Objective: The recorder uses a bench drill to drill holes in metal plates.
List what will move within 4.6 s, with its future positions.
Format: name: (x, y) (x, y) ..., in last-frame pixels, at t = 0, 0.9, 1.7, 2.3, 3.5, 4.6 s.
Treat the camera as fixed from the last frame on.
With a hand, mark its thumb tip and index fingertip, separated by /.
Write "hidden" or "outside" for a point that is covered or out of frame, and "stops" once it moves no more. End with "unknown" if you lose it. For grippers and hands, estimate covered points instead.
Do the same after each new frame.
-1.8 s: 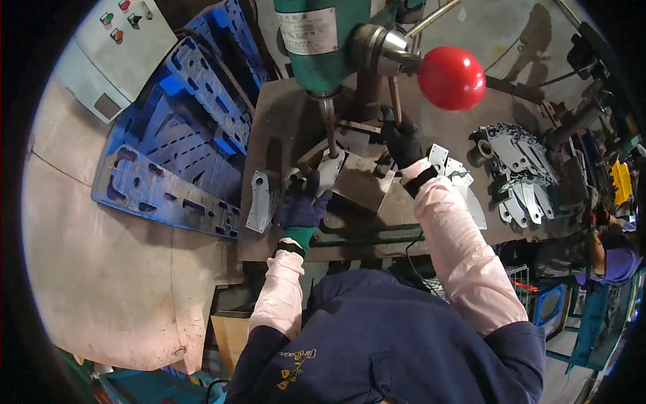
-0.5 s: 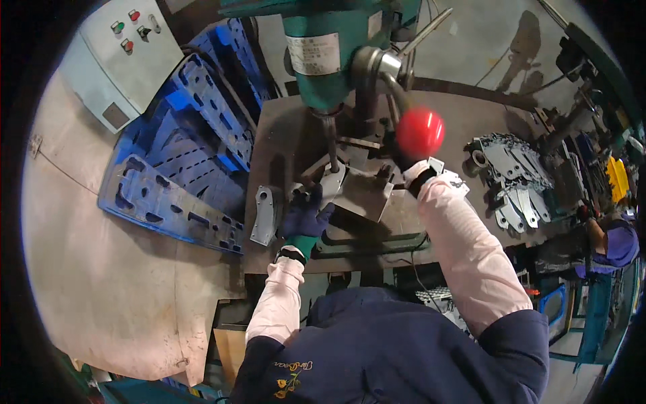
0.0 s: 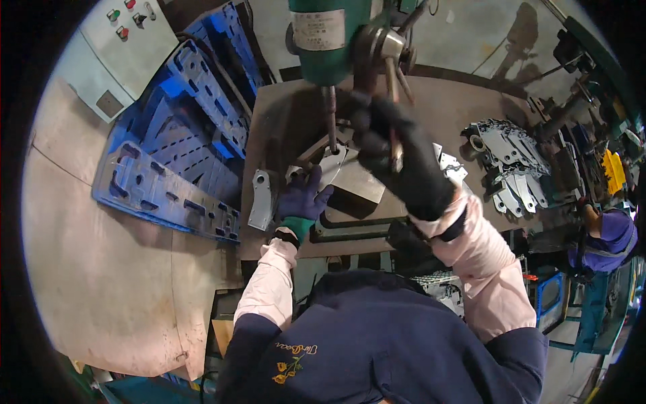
curved metal plate with holes: (329, 168) (295, 189) (293, 191) (293, 181) stops
curved metal plate with holes: hidden hidden (445, 192) (453, 186) (328, 176) (330, 166)
left hand: (330, 191)/(317, 167) (305, 212)/(287, 198) (305, 216)/(284, 198) (302, 218)/(284, 199) (329, 205)/(319, 176) (330, 189)/(319, 167)
right hand: (378, 99)/(351, 98) (423, 28)/(389, 47) (466, 202)/(475, 198) (448, 201)/(454, 200) (333, 210)/(325, 207) (403, 90)/(363, 78)

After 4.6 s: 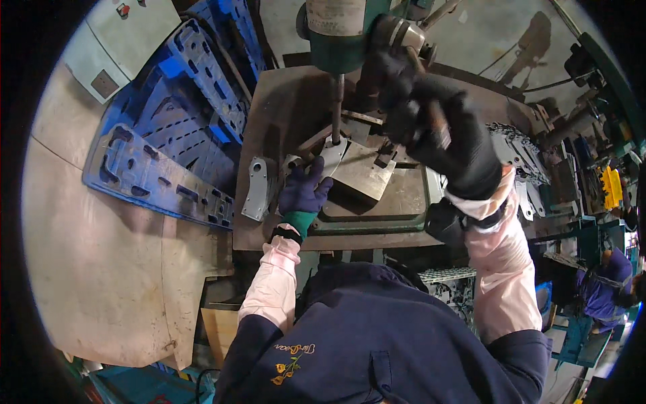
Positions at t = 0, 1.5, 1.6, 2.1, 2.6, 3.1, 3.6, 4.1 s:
three-spoke drill feed handle with red knob: (412, 48) (405, 53) (399, 47) (397, 50) (381, 45) (401, 49) (414, 35) (418, 36)
curved metal plate with holes: (331, 158) (330, 159) (329, 158) (331, 156) (325, 160) (329, 159) (324, 169) (254, 181)
left hand: (330, 182)/(320, 158) (322, 187)/(316, 164) (321, 184)/(314, 161) (325, 184)/(315, 157) (319, 188)/(312, 164) (326, 185)/(317, 157) (321, 199)/(312, 174) (264, 208)/(242, 193)
right hand: (428, 89)/(385, 71) (389, 104)/(385, 101) (386, 104)/(385, 100) (401, 79)/(406, 68) (382, 95)/(383, 92) (377, 110)/(360, 126) (441, 22)/(408, 28) (444, 32)/(403, 39)

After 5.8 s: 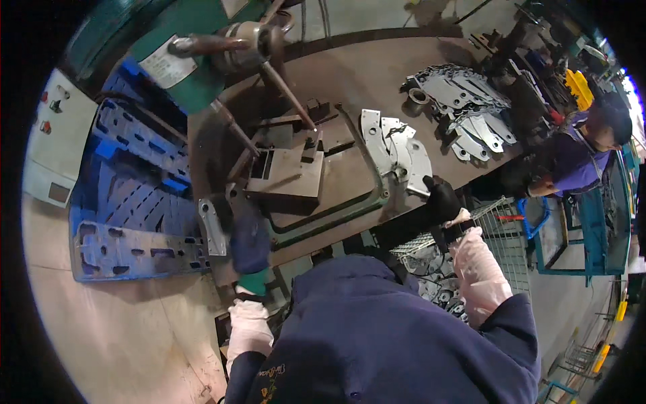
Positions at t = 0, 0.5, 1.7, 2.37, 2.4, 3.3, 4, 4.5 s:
three-spoke drill feed handle with red knob: (252, 45) (252, 45) (237, 36) (239, 43) (243, 43) (283, 41) (279, 35) (296, 32)
curved metal plate with holes: (418, 168) (281, 188) (259, 175) stops
left hand: (264, 225)/(250, 210) (300, 215)/(282, 191) (268, 204)/(252, 182) (271, 194)/(252, 177) stops
right hand: (426, 181)/(419, 182) (294, 208)/(292, 206) (220, 15)/(187, 44) (237, 98)/(212, 96) (241, 101)/(215, 105) (284, 114)/(280, 113) (290, 100)/(285, 93) (301, 63)/(303, 55)

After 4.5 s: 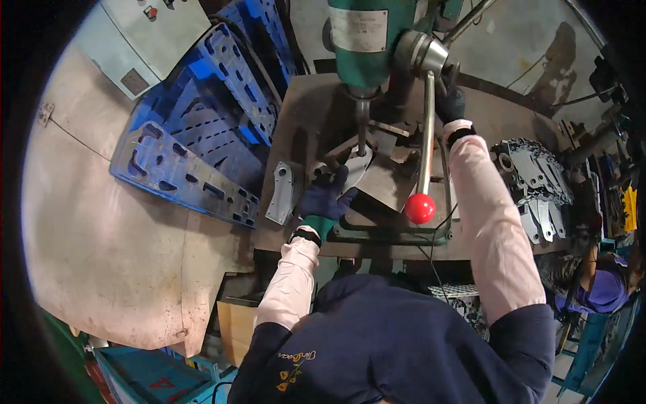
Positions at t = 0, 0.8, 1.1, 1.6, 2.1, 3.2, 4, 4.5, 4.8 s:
three-spoke drill feed handle with red knob: (433, 59) (425, 64) (442, 48) (439, 57) (434, 60) (434, 60) (434, 60) (434, 60) (447, 52)
curved metal plate with holes: (355, 168) (353, 167) (350, 178) (311, 187) (318, 188) (318, 181) stops
curved metal plate with holes: (479, 204) (479, 204) (479, 204) (479, 204) (479, 204) (471, 200) (380, 217) (357, 177) (354, 168)
left hand: (353, 194)/(344, 167) (351, 194)/(342, 167) (347, 205)/(340, 181) (319, 215)/(303, 197) (326, 214)/(308, 196) (336, 213)/(326, 191) (370, 234)/(369, 203) (356, 202)/(346, 176) (354, 192)/(342, 167)
right hand: (429, 89)/(433, 83) (397, 125)/(375, 122) (460, 49)/(420, 38) (456, 37)/(433, 41) (490, 162)/(475, 160) (465, 213)/(469, 215) (405, 209)/(394, 196) (487, 79)/(424, 77) (516, 53)/(481, 46)

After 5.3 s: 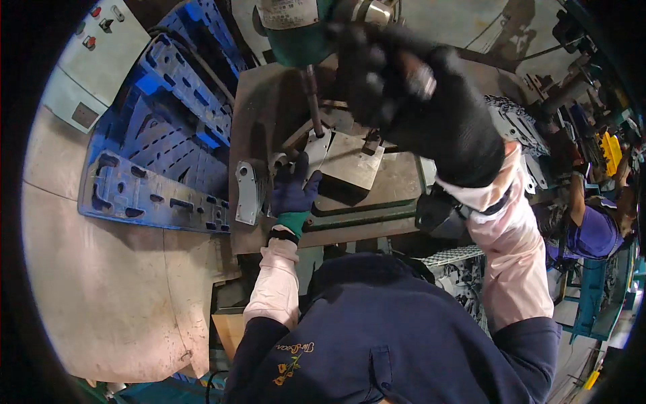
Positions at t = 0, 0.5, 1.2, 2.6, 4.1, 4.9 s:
three-spoke drill feed handle with red knob: (378, 18) (376, 28) (368, 25) (367, 29) (383, 15) (371, 24)
curved metal plate with holes: (316, 150) (316, 151) (315, 152) (315, 150) (245, 182) (243, 186)
left hand: (319, 177)/(304, 155) (320, 177)/(303, 154) (316, 178)/(302, 156) (315, 180)/(301, 155) (261, 208)/(239, 194) (258, 209)/(236, 196)
right hand: (422, 27)/(332, 36) (354, 126)/(336, 122) (364, 100)/(361, 102) (360, 101)/(360, 96) (420, 0)/(363, 12) (451, 184)/(462, 177)

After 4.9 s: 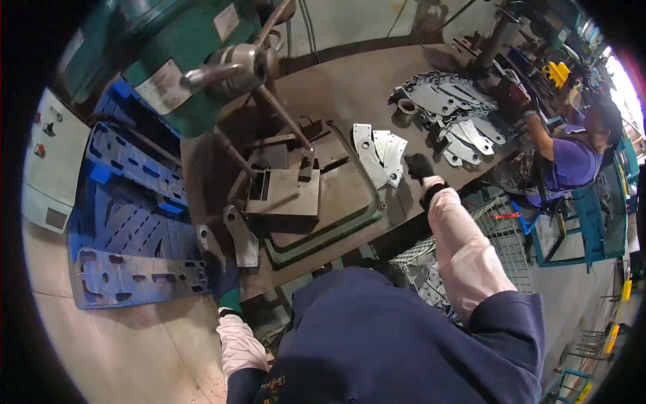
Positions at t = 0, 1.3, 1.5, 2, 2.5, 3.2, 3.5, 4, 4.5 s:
three-spoke drill feed handle with red knob: (247, 69) (247, 69) (247, 69) (247, 69) (247, 69) (244, 62) (245, 74) (259, 68) (263, 67)
curved metal plate with holes: (396, 160) (428, 170) (415, 182) (365, 245) (267, 218) (255, 197) (252, 201) (251, 197) (253, 194)
left hand: (232, 262)/(209, 256) (288, 262)/(274, 243) (351, 247)/(344, 214) (342, 265)/(356, 229) (281, 239)/(258, 221) (271, 217)/(250, 200) stops
right hand: (406, 175)/(415, 165) (424, 176)/(429, 174) (412, 192)/(410, 181) (362, 231)/(356, 225) (290, 87)/(242, 118) (220, 52)/(194, 83) (238, 120)/(205, 134) (268, 158)/(256, 169) (280, 137)/(282, 145)

